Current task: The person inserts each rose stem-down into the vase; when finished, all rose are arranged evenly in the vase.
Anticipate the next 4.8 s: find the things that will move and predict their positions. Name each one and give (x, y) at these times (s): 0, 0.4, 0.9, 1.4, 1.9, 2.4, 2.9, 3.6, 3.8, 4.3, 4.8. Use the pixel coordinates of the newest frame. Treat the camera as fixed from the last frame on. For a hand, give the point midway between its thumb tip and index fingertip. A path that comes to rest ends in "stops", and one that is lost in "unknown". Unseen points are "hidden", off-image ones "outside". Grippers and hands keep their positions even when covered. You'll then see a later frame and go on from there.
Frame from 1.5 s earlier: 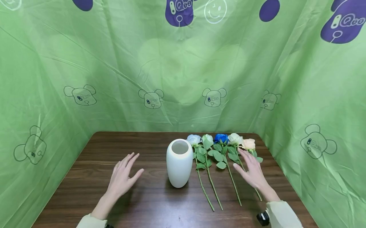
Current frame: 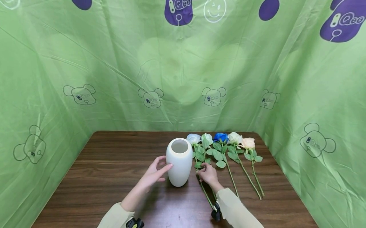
pale blue rose: (196, 161) (196, 161) (198, 160) (203, 160) (211, 151) (218, 140) (225, 121) (231, 108) (222, 106) (188, 117) (177, 127)
right hand: (199, 170) (198, 170) (200, 168) (204, 169) (211, 162) (215, 152) (222, 135) (225, 115) (215, 116) (188, 131) (181, 142)

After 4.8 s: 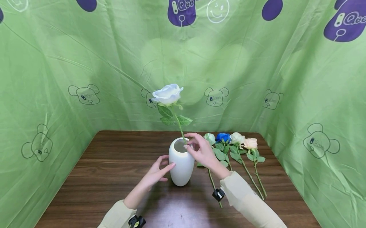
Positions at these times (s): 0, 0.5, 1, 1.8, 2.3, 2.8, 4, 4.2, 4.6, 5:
pale blue rose: (180, 127) (176, 141) stops
pale green rose: (210, 139) (210, 139) (210, 139) (210, 139) (210, 139) (208, 162) (210, 162) (208, 161) (211, 154) (217, 141)
right hand: (184, 141) (185, 143) (197, 142) (210, 156) (211, 165) (208, 167) (210, 166) (209, 165) (211, 157) (218, 147)

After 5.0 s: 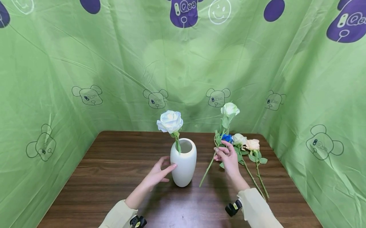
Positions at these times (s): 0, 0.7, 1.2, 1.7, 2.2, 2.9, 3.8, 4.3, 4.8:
pale green rose: (219, 142) (227, 123) (226, 110) (201, 113) (188, 127) (188, 137) stops
right hand: (220, 148) (226, 127) (221, 114) (199, 123) (190, 141) (190, 144) (200, 146) (214, 154) (226, 158)

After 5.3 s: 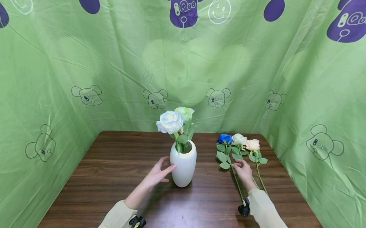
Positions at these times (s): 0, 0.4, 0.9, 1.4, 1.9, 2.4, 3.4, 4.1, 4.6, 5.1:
deep blue rose: (230, 162) (230, 163) (228, 163) (225, 166) (221, 166) (219, 161) (221, 139) (230, 123) (227, 110) (204, 114)
right hand: (235, 163) (234, 168) (232, 170) (227, 171) (222, 169) (220, 163) (221, 147) (229, 126) (224, 114) (200, 127)

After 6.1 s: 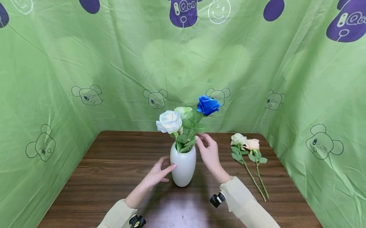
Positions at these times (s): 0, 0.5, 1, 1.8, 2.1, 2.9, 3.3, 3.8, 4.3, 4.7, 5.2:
cream white rose: (244, 162) (244, 162) (244, 162) (244, 162) (244, 162) (240, 161) (236, 164) (227, 161) (221, 154) (219, 142) (233, 128)
right hand: (195, 136) (192, 141) (206, 139) (233, 156) (242, 162) (245, 170) (239, 169) (230, 166) (223, 162) (223, 156) (229, 139)

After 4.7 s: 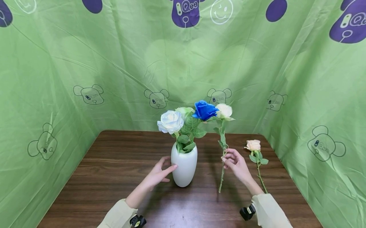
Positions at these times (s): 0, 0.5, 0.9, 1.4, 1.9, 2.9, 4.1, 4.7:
cream white rose: (224, 144) (236, 130) (242, 116) (227, 105) (202, 112) (193, 113) (186, 139) (187, 140)
right hand: (224, 156) (231, 140) (232, 125) (212, 125) (199, 128) (191, 130) (184, 138) (189, 140)

